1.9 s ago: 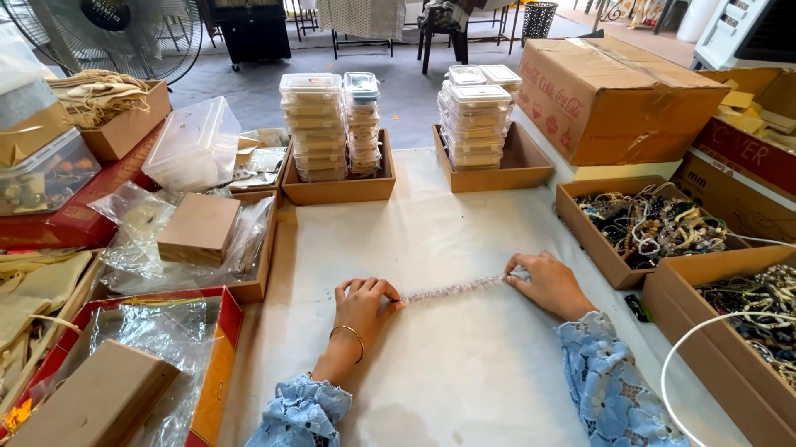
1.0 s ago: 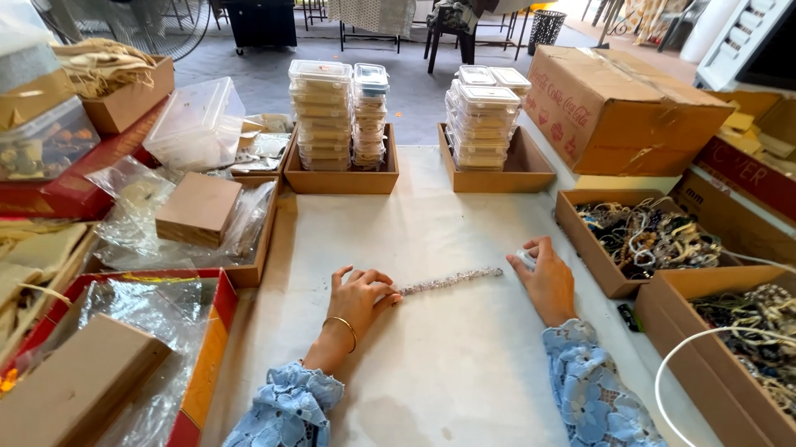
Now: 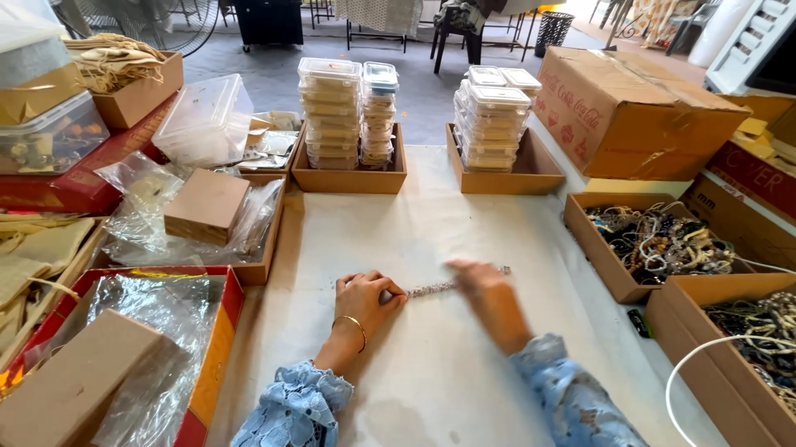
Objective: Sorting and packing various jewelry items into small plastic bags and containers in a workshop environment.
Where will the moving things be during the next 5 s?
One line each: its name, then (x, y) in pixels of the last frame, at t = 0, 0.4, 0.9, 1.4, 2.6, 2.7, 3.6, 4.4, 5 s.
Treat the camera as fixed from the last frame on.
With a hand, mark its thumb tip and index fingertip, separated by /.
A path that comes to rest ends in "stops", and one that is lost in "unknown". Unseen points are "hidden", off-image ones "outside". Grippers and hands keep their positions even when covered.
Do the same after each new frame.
silver beaded bracelet: (450, 286) (452, 283) (443, 284) (455, 281) (457, 281) (457, 282) (474, 284) (474, 278) (465, 281)
white wiping cloth: (458, 273) (488, 270) (460, 272) (512, 269) (523, 272) (526, 270) (428, 292) (436, 286) (511, 265)
left hand: (402, 298)/(398, 297) (402, 297)/(396, 298) (404, 298)/(399, 298) (404, 297)/(400, 292) (390, 289)/(399, 284) (402, 292)/(399, 283) (415, 303)/(414, 297) (422, 303)/(416, 296) (416, 305)/(405, 299)
right hand: (458, 284)/(451, 263) (503, 283)/(491, 271) (468, 293)/(451, 277) (508, 277)/(502, 268) (518, 274)/(510, 266) (519, 267)/(512, 252) (436, 307)/(423, 280) (441, 305)/(428, 288) (512, 280)/(499, 268)

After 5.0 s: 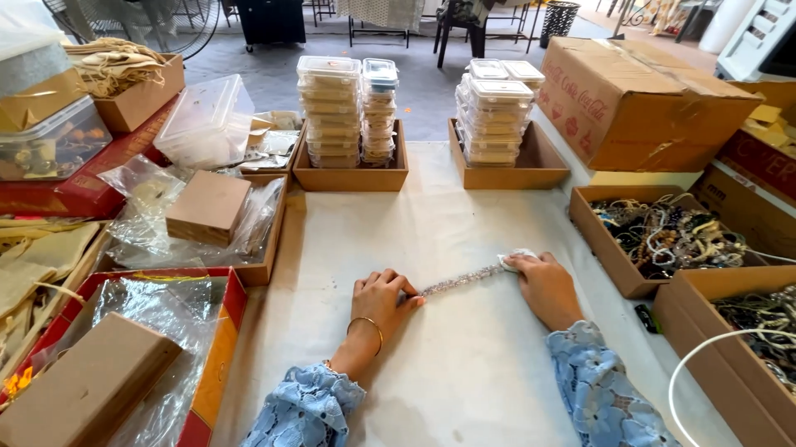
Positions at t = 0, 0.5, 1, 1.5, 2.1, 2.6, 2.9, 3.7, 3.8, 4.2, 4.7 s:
silver beaded bracelet: (470, 277) (467, 277) (449, 284) (463, 278) (466, 282) (461, 283) (460, 286) (458, 282) (460, 282) (463, 276) (472, 285)
white wiping cloth: (516, 260) (506, 260) (460, 272) (522, 257) (523, 272) (522, 268) (524, 276) (528, 273) (531, 272) (535, 264) (527, 258)
left hand: (421, 301)/(410, 296) (419, 299)/(412, 295) (413, 296)/(411, 295) (409, 294)/(412, 285) (410, 297)/(407, 295) (406, 295)/(402, 294) (407, 300)/(403, 295) (406, 294)/(402, 291) (406, 295)/(402, 293) (407, 290)/(401, 287) (421, 307)/(411, 292)
right hand: (517, 274)/(504, 263) (507, 272)/(495, 261) (474, 288)/(457, 276) (514, 275)/(502, 253) (520, 278)/(508, 261) (519, 275)/(508, 257) (514, 281)/(509, 269) (517, 278)/(513, 271) (519, 277)/(518, 272) (525, 264)/(527, 260) (522, 267)/(532, 242)

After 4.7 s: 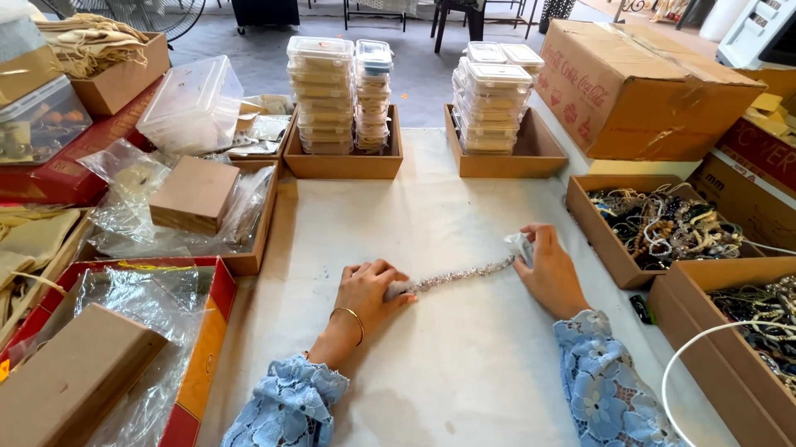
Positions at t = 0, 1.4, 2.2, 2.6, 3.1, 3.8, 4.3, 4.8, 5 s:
white wiping cloth: (521, 248) (523, 246) (512, 257) (517, 264) (517, 248) (491, 262) (507, 265) (510, 266) (515, 265)
left hand: (413, 297)/(404, 282) (406, 291)/(398, 258) (404, 290)/(403, 282) (402, 290)/(396, 289) (397, 288)/(391, 279) (401, 288)/(395, 285) stops
right hand: (516, 256)/(526, 232) (529, 265)/(516, 251) (512, 267)/(503, 249) (518, 272)/(514, 260) (517, 264)/(505, 249) (506, 272)/(488, 258) (509, 273)/(499, 260) (512, 277)/(508, 260) (515, 276)/(516, 263)

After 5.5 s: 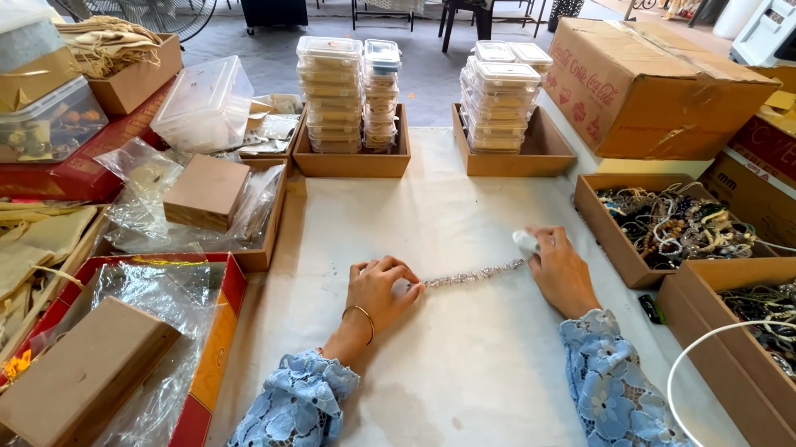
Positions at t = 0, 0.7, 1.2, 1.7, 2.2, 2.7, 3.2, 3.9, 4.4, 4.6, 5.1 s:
silver beaded bracelet: (473, 276) (471, 276) (466, 274) (476, 271) (466, 281) (461, 278) (474, 274) (477, 274) (471, 273) (465, 275) (457, 282)
white wiping cloth: (526, 243) (516, 255) (491, 259) (440, 284) (509, 253) (519, 267) (424, 285) (426, 287) (552, 246) (571, 267) (571, 267)
right hand: (534, 257)/(529, 231) (530, 269)/(514, 255) (510, 272)/(490, 257) (457, 301)/(433, 280) (521, 268)/(506, 245) (523, 276)/(511, 265) (443, 298)/(428, 272) (439, 305)/(416, 280) (539, 252)/(560, 222) (486, 265)/(488, 249) (456, 286)/(452, 266)

